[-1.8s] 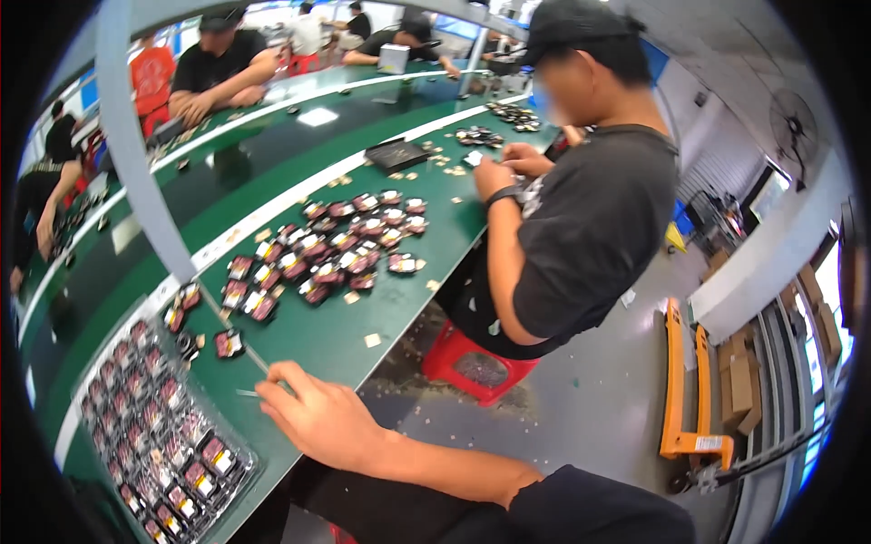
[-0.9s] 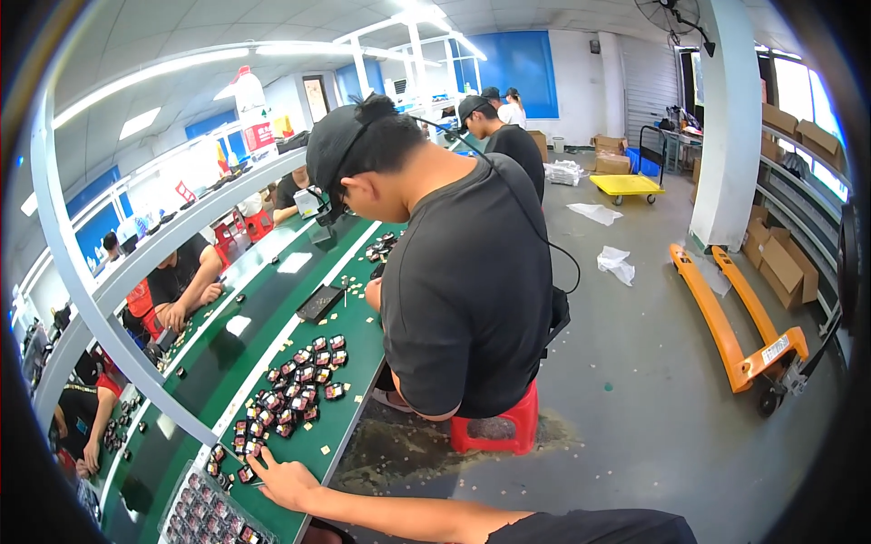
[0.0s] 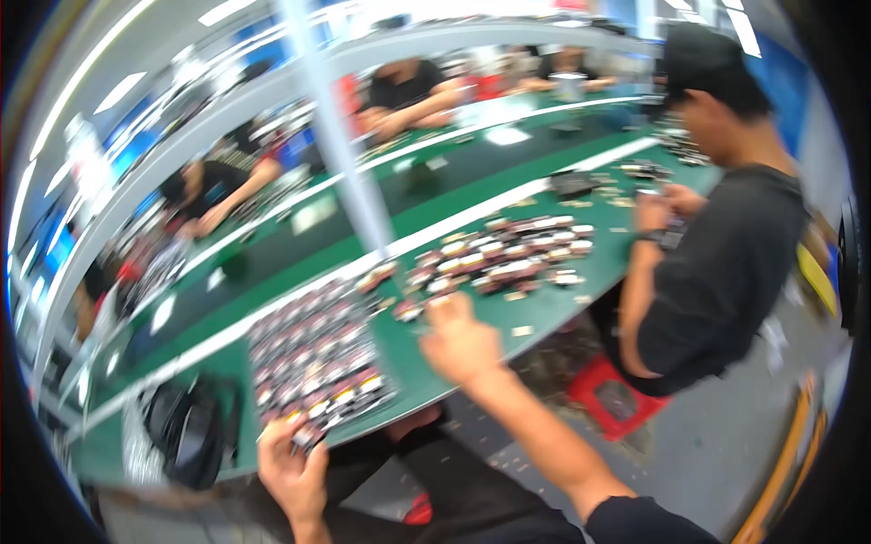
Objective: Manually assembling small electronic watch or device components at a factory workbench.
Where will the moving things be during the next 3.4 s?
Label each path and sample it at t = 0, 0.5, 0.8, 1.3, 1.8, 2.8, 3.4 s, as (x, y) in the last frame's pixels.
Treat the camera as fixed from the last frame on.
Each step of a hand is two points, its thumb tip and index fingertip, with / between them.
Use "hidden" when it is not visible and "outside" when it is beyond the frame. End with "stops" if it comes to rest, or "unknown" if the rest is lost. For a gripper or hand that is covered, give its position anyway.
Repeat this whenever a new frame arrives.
metal tweezers: hidden (433, 341) (441, 340) (416, 377) (381, 428) (351, 406) (358, 406)
black watch module with red circuit board: (308, 435) (282, 398) (281, 387) stops
black watch module with red circuit board: hidden (424, 309) (425, 311) (415, 343) (314, 403) (305, 408) (315, 409)
left hand: (321, 447)/(292, 428) (296, 414)/(282, 399) (318, 424)/(282, 390) (324, 427)/(285, 386) (351, 447)/(336, 387) (338, 435)/(321, 391) (348, 434)/(331, 391)
right hand: (430, 338)/(436, 306) (435, 345)/(439, 315) (440, 341)/(442, 316) (435, 359)/(441, 338) (357, 438)/(352, 395) (364, 409)/(353, 398) (369, 409)/(364, 400)

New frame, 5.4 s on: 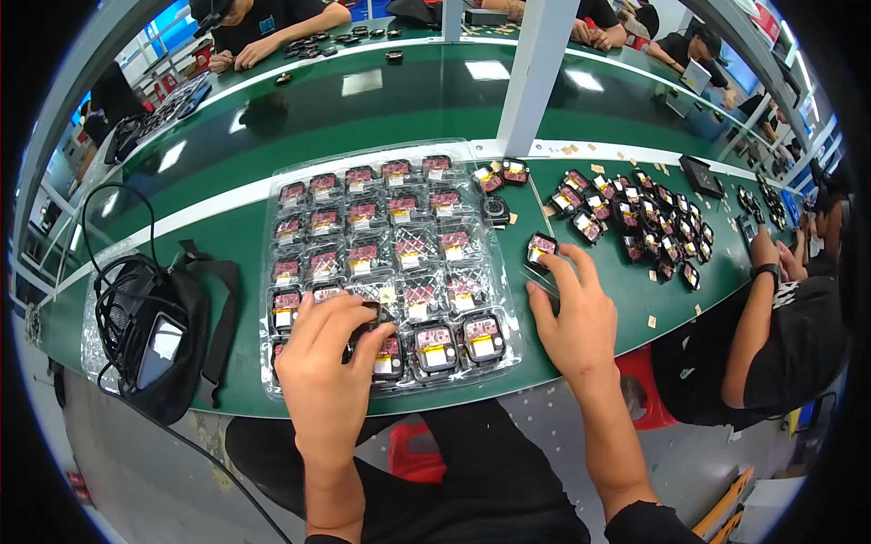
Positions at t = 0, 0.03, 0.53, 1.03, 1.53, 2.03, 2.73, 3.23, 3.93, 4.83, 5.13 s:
metal tweezers: (539, 280) (539, 280) (542, 280) (544, 355) (535, 472) (529, 459) (498, 387) (487, 376) (493, 377) (486, 380) (581, 288)
black watch module with red circuit board: (365, 321) (365, 318) (375, 290) (373, 301) stops
black watch module with red circuit board: (542, 250) (541, 250) (539, 251) (531, 295) (457, 424) (458, 416) (436, 392) (443, 393) (447, 394) (450, 399) (421, 382)
left hand: (376, 326)/(363, 314) (373, 326)/(362, 317) (426, 362)/(391, 299) (470, 403)/(439, 342) (391, 419)/(449, 348) (438, 436)/(465, 376) (465, 438)/(438, 348) (474, 435)/(438, 354) (478, 435)/(445, 358) (480, 433)/(440, 367) (457, 398)/(407, 365)
right hand: (538, 288)/(550, 261) (537, 288)/(550, 262) (539, 288)/(548, 263) (529, 327)/(556, 296) (480, 443)/(497, 415) (492, 418)/(474, 377) (505, 395)/(494, 359) (511, 386)/(506, 372) (502, 388)/(505, 372) (502, 393)/(500, 375) (578, 295)/(585, 275)

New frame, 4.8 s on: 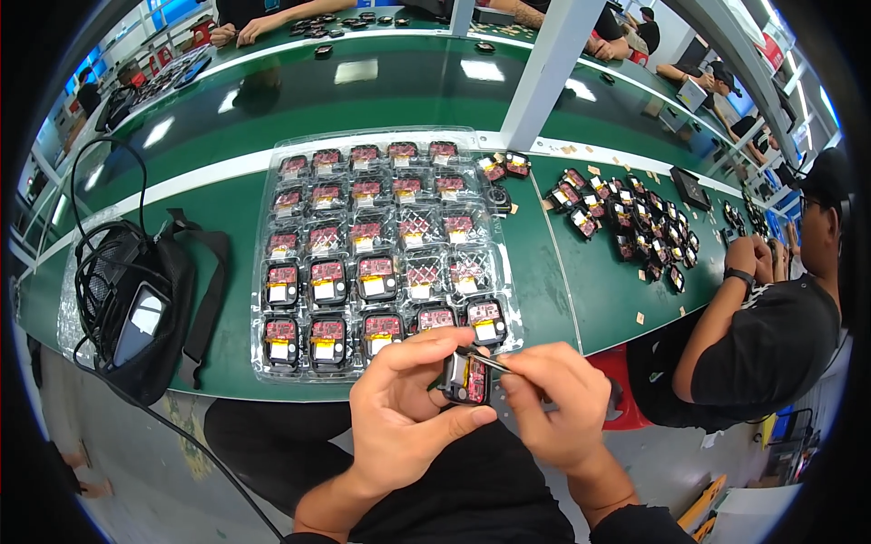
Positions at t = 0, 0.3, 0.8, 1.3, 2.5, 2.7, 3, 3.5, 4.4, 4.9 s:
metal tweezers: (490, 363) (579, 280) (574, 258) (560, 255) hidden hidden hidden (507, 352) (510, 348) (502, 350)
black watch module with red circuit board: (467, 377) (433, 360) (433, 275) (414, 272) (430, 274) stops
black watch module with red circuit board: (584, 222) (584, 222) (583, 233) (563, 243) (519, 379) (524, 388) (452, 360) (486, 371) (491, 365) (489, 363)
left hand: (486, 417)/(452, 346) (463, 381)/(419, 342) (442, 294)/(427, 269) (457, 349)/(422, 286) (532, 425)/(523, 329) (536, 419)/(531, 334) (469, 398)/(460, 311) (488, 409)/(476, 327) (497, 402)/(485, 324) (494, 399)/(480, 324)
right hand: (505, 377)/(506, 358) (576, 286)/(584, 267) (569, 263)/(585, 249) (561, 266)/(573, 254) (551, 404)/(573, 340) (554, 417)/(579, 348) (501, 380)/(534, 343) (521, 360)/(530, 352) (519, 360)/(533, 351) (515, 362)/(525, 350)

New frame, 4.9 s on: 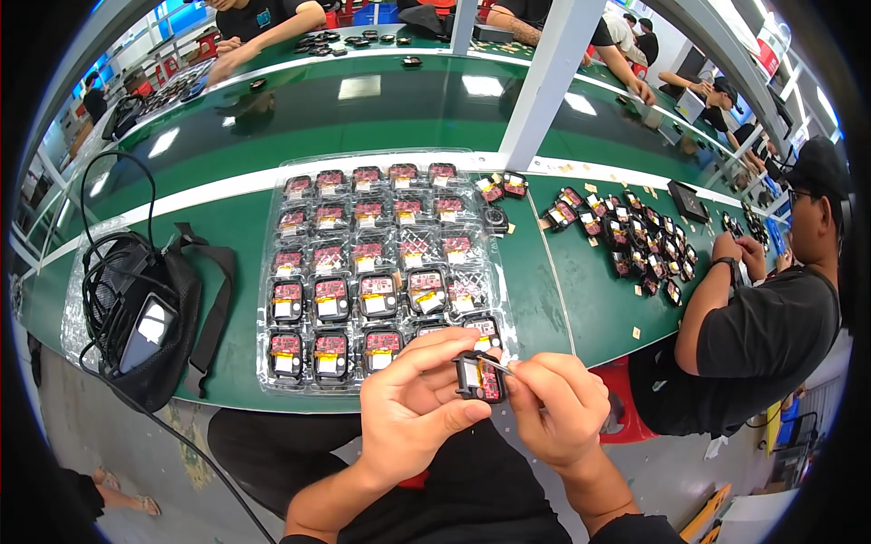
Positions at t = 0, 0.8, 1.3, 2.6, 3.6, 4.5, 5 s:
metal tweezers: (495, 364) (510, 374) (507, 372) (489, 368) (505, 361) (558, 249) (571, 279)
black watch module with red circuit board: (479, 377) (481, 384) (480, 381) (474, 379) (490, 318) hidden hidden
black watch module with red circuit board: (559, 215) (559, 215) (559, 215) (559, 215) (559, 215) (559, 215) (568, 256)
left hand: (487, 411)/(473, 340) (491, 421)/(479, 345) (491, 415)/(479, 341) (476, 407)/(468, 338) (477, 390)/(455, 339) (408, 360)/(396, 324) (431, 369)/(420, 336)
right hand: (508, 376)/(517, 365) (513, 380)/(519, 370) (514, 379)/(523, 369) (503, 377)/(511, 366) (507, 350)/(507, 327) (562, 259)/(568, 232) (561, 276)/(574, 267)

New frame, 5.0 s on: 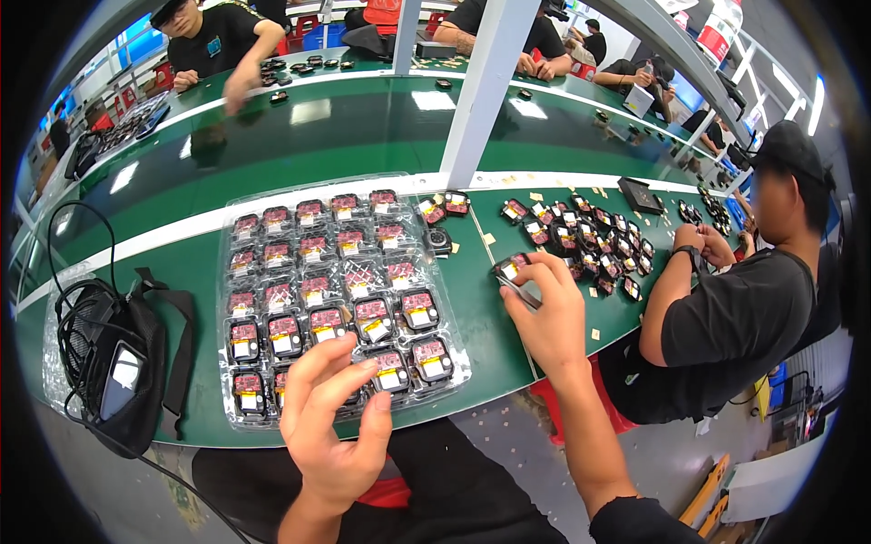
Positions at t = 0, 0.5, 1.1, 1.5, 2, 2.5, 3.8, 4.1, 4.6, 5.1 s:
metal tweezers: (520, 291) (490, 327) (433, 390) (435, 385) (442, 389) (440, 387) hidden (502, 288) (507, 297) (511, 341)
black watch module with red circuit board: hidden (505, 274) (505, 274) (505, 274) (505, 274) (505, 274) (502, 278) (500, 278) (505, 283) (502, 315)
black watch module with red circuit board: (512, 269) (432, 415) (399, 410) (409, 407) (412, 408) (409, 404) (343, 384) (238, 299) (246, 295) (242, 293)
left hand: (382, 396)/(366, 366) (451, 422)/(417, 388) (412, 443)/(391, 358) (431, 439)/(404, 363) (433, 437)/(412, 364) (436, 435)/(413, 359) (367, 402)/(339, 342) (256, 313)/(242, 292) (278, 326)/(251, 297) (390, 374)/(362, 320)
right hand: (509, 289)/(521, 279) (437, 453)/(452, 409) (454, 402)/(457, 384) (459, 396)/(460, 381) (461, 397)/(464, 385) (464, 395)/(466, 385) (515, 287)/(525, 261) (504, 292)/(514, 268) (506, 299)/(518, 278) (493, 342)/(515, 318)

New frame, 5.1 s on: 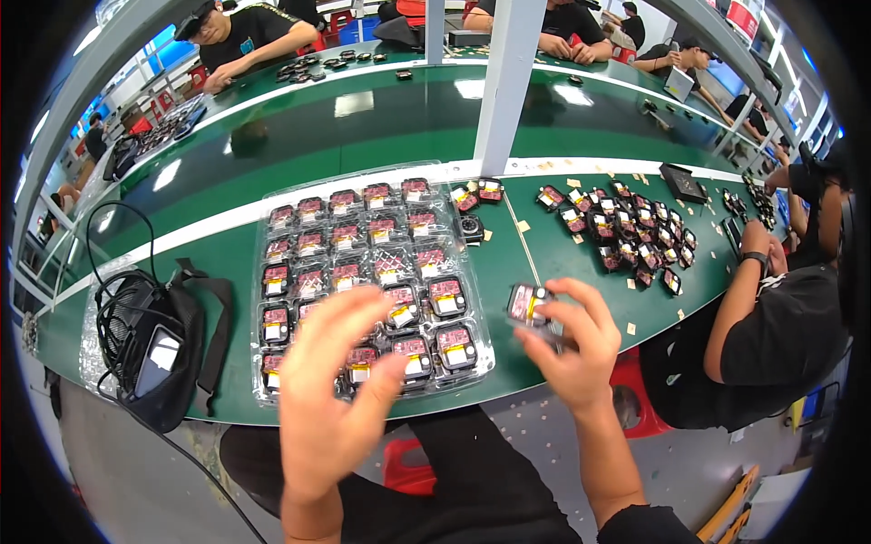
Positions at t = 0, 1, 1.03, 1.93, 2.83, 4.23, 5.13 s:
metal tweezers: (539, 332) (494, 400) (494, 393) (454, 366) (453, 367) (452, 367) (607, 266)
black watch module with red circuit board: (528, 305) (426, 398) (424, 399) (413, 379) (415, 381) (414, 382) (338, 356)
left hand: (404, 360)/(379, 305) (398, 416)/(428, 351) (394, 418)/(435, 348) (422, 412)/(400, 343) (425, 411)/(402, 346) (422, 408)/(405, 343) (358, 382)/(304, 337)
right hand: (521, 333)/(543, 308) (443, 419)/(455, 362) (447, 415)/(463, 353) (469, 376)/(473, 360) (468, 377)/(470, 361) (471, 378)/(470, 363) (592, 278)/(617, 259)

